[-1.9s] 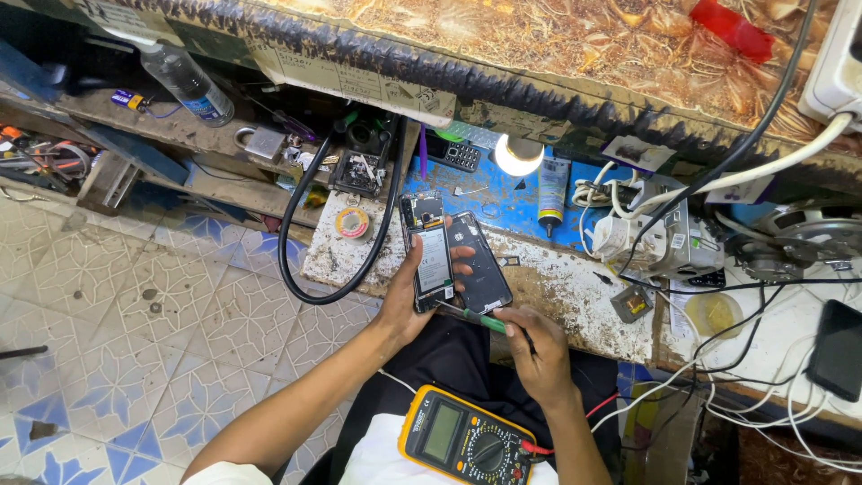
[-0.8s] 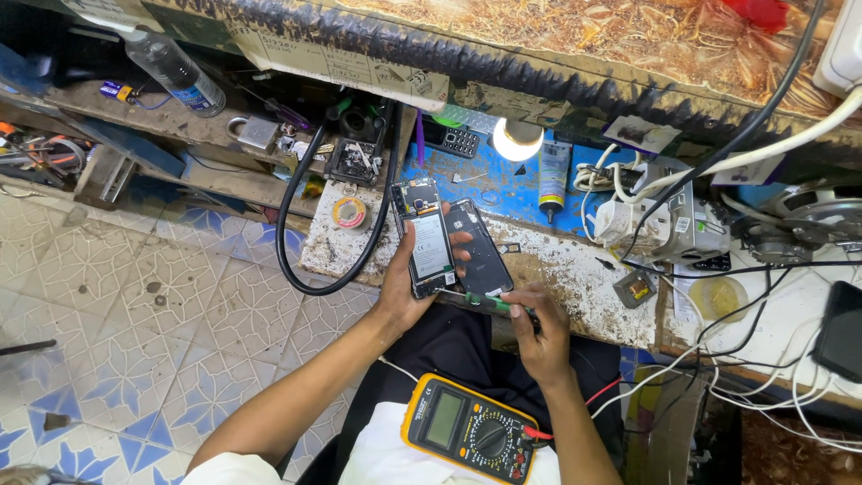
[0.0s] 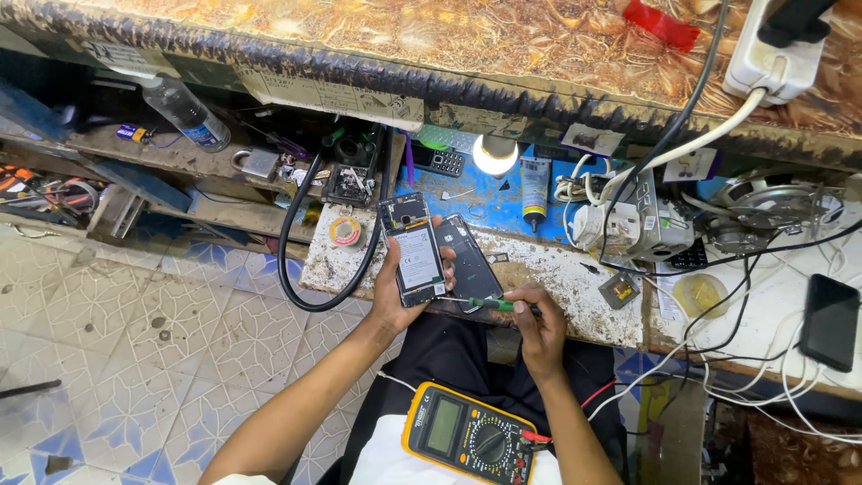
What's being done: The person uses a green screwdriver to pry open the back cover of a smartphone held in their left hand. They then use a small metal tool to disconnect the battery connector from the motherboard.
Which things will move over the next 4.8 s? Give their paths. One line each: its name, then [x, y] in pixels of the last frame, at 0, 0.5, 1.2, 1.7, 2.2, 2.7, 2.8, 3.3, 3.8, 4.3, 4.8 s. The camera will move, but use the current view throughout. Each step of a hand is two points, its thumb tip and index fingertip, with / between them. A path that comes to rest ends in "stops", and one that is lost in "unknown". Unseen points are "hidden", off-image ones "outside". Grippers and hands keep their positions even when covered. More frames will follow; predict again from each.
opened smartphone with exposed battery: [412, 249] [413, 251] [416, 251] [417, 251] [422, 252] [444, 273] [443, 271] [441, 272] [438, 269] [445, 272] [433, 265]
green screwdriver: [492, 303] [496, 302] [502, 297] [505, 297] [514, 293] [519, 283] [520, 283] [520, 287] [524, 304] [516, 299] [500, 328]
left hand: [387, 240]/[439, 220] [390, 241]/[440, 221] [393, 241]/[442, 221] [394, 241]/[443, 222] [408, 245]/[447, 228] [448, 267]/[478, 258] [445, 266]/[475, 257] [444, 268]/[474, 260] [440, 265]/[470, 255] [447, 271]/[476, 262] [435, 260]/[464, 245]
right hand: [524, 298]/[505, 295] [526, 296]/[509, 294] [537, 293]/[523, 289] [539, 292]/[525, 288] [546, 289]/[534, 287] [545, 287]/[536, 287] [544, 287]/[537, 287] [547, 292]/[539, 291] [548, 322]/[543, 315] [543, 312]/[529, 312] [530, 330]/[529, 328]

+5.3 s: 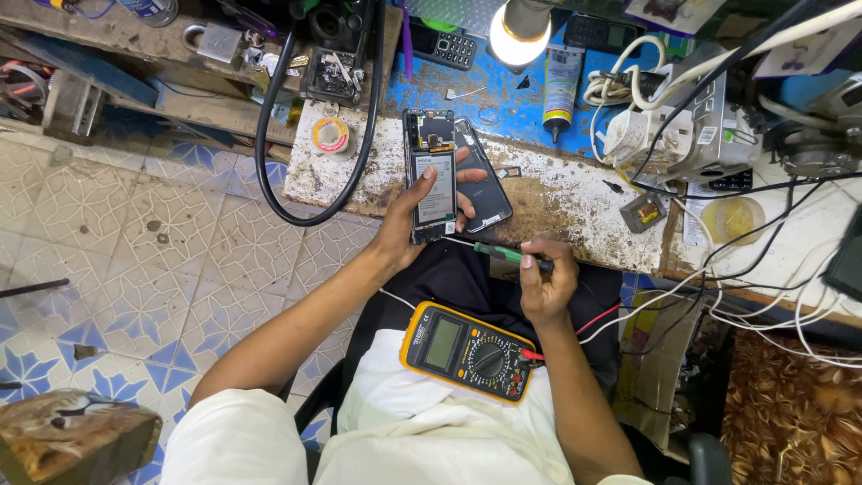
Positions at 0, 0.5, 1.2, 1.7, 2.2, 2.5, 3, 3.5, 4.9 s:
opened smartphone with exposed battery: [431, 176] [428, 170] [416, 162] [416, 162] [414, 163] [415, 164] [418, 168] [418, 167] [463, 207]
green screwdriver: [497, 251] [486, 247] [476, 243] [485, 238] [486, 241] [488, 240] [490, 244] [489, 242] [526, 217]
left hand: [428, 171]/[466, 150] [425, 167]/[454, 140] [409, 155]/[456, 146] [411, 155]/[454, 144] [405, 152]/[447, 139] [408, 154]/[442, 133] [406, 152]/[446, 136] [405, 154]/[443, 135] [474, 199]/[497, 209]
right hand: [534, 253]/[527, 249] [508, 245]/[502, 232] [485, 259]/[480, 249] [507, 246]/[497, 231] [509, 250]/[492, 237] [509, 250]/[500, 233] [515, 249]/[508, 235] [506, 253]/[509, 243] [540, 231]/[537, 228]

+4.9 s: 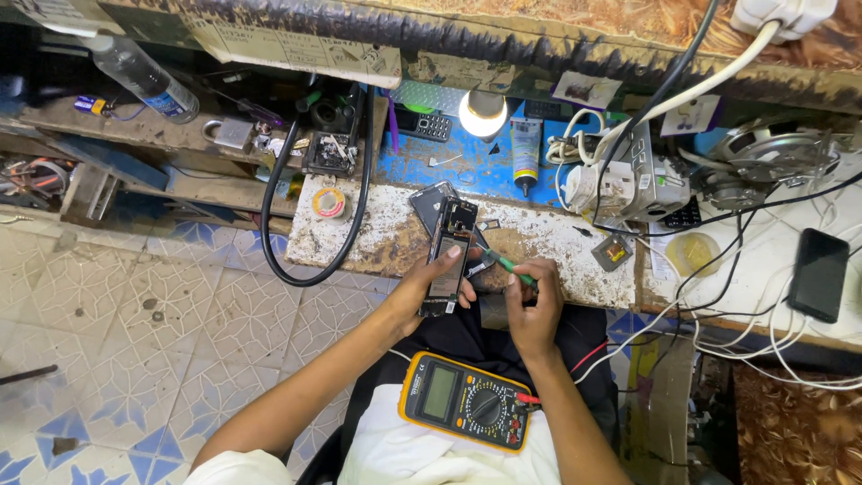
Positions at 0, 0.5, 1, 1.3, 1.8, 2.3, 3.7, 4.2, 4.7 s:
opened smartphone with exposed battery: [448, 257] [433, 247] [404, 229] [406, 228] [407, 231] [399, 229] [388, 220] stops
green screwdriver: [505, 263] [511, 271] [494, 294] [494, 292] [492, 289] [486, 270] [479, 260] [472, 259] [465, 263]
left hand: [457, 249]/[479, 257] [439, 235]/[461, 229] [390, 217]/[432, 197] [391, 220]/[433, 198] [397, 223]/[434, 199] [385, 216]/[423, 195] [364, 210]/[413, 184] [367, 211]/[410, 183] [365, 213]/[404, 184]
right hand: [519, 274]/[516, 272] [527, 277]/[523, 276] [517, 304]/[518, 304] [517, 302]/[518, 303] [514, 295]/[514, 298] [499, 267]/[495, 262] [489, 250]/[480, 245] [485, 251]/[477, 247] [477, 253]/[467, 251]

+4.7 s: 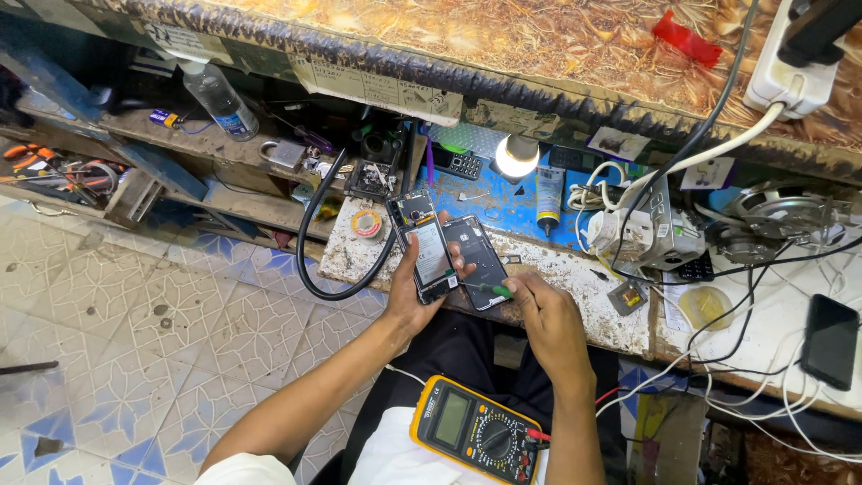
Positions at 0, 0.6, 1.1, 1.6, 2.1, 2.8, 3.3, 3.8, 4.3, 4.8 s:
opened smartphone with exposed battery: [424, 247] [422, 245] [423, 246] [421, 246] [423, 246] [423, 246] [425, 247] [426, 245] [433, 249] [467, 271]
green screwdriver: [500, 290] [500, 285] [500, 290] [500, 285] [502, 286] [505, 285] [503, 286] [516, 280] [548, 271] [533, 267]
left hand: [409, 235]/[444, 214] [406, 234]/[441, 214] [410, 236]/[443, 215] [413, 235]/[442, 212] [411, 234]/[442, 214] [412, 235]/[442, 214] [416, 236]/[445, 217] [421, 237]/[448, 216] [431, 236]/[471, 240] [474, 267]/[496, 258]
right hand: [513, 281]/[501, 279] [504, 287]/[499, 272] [507, 290]/[499, 275] [509, 296]/[503, 275] [507, 289]/[504, 282] [504, 289]/[503, 278] [510, 284]/[510, 280] [520, 289]/[521, 278] [560, 277]/[561, 274] [542, 280]/[539, 273]

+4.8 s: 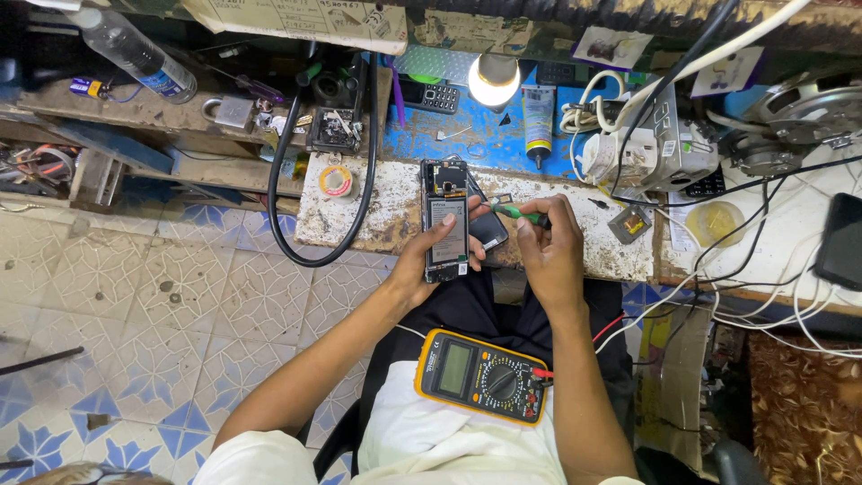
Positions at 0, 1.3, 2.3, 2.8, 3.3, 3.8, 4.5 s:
opened smartphone with exposed battery: [446, 221] [413, 205] [430, 214] [437, 216] [420, 211] [417, 210] [412, 208]
small black phone speaker cover: hidden [432, 256] [440, 268] [441, 270] [438, 261] [461, 263] [483, 234]
left hand: [451, 217]/[477, 201] [364, 198]/[442, 172] [402, 204]/[459, 183] [414, 207]/[467, 191] [388, 200]/[444, 178] [386, 198]/[442, 179] [379, 197]/[435, 176]
right hand: [528, 222]/[523, 214] [491, 240]/[490, 226] [449, 276]/[448, 262] [453, 278]/[455, 262] [450, 265]/[451, 252] [475, 263]/[473, 254] [483, 236]/[480, 227]

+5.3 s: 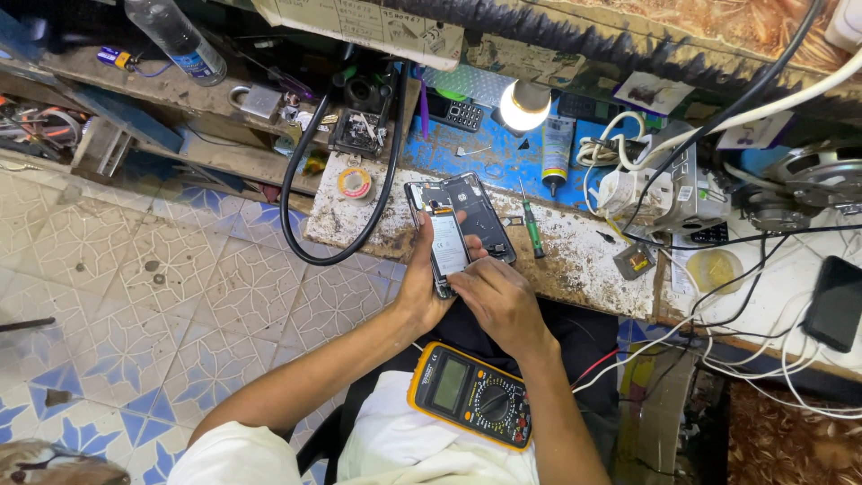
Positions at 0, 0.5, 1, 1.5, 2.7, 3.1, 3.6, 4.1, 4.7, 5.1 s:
opened smartphone with exposed battery: [440, 240] [443, 243] [438, 241] [434, 245] [436, 242] [438, 239] [433, 243] [436, 241] [444, 250] [454, 259]
left hand: [416, 220]/[460, 216] [424, 224]/[464, 222] [421, 221]/[461, 221] [420, 221]/[459, 223] [423, 221]/[461, 222] [424, 220]/[461, 221] [421, 223]/[458, 222] [419, 221]/[459, 223] [430, 227]/[472, 228] [440, 230]/[485, 239]
right hand: [453, 280]/[448, 276] [451, 288]/[448, 285] [449, 285]/[444, 285] [443, 291]/[445, 289] [450, 283]/[448, 284] [450, 285]/[440, 280] [445, 286]/[439, 285] [447, 285]/[441, 286] [463, 281]/[461, 279] [770, 276]/[762, 263]

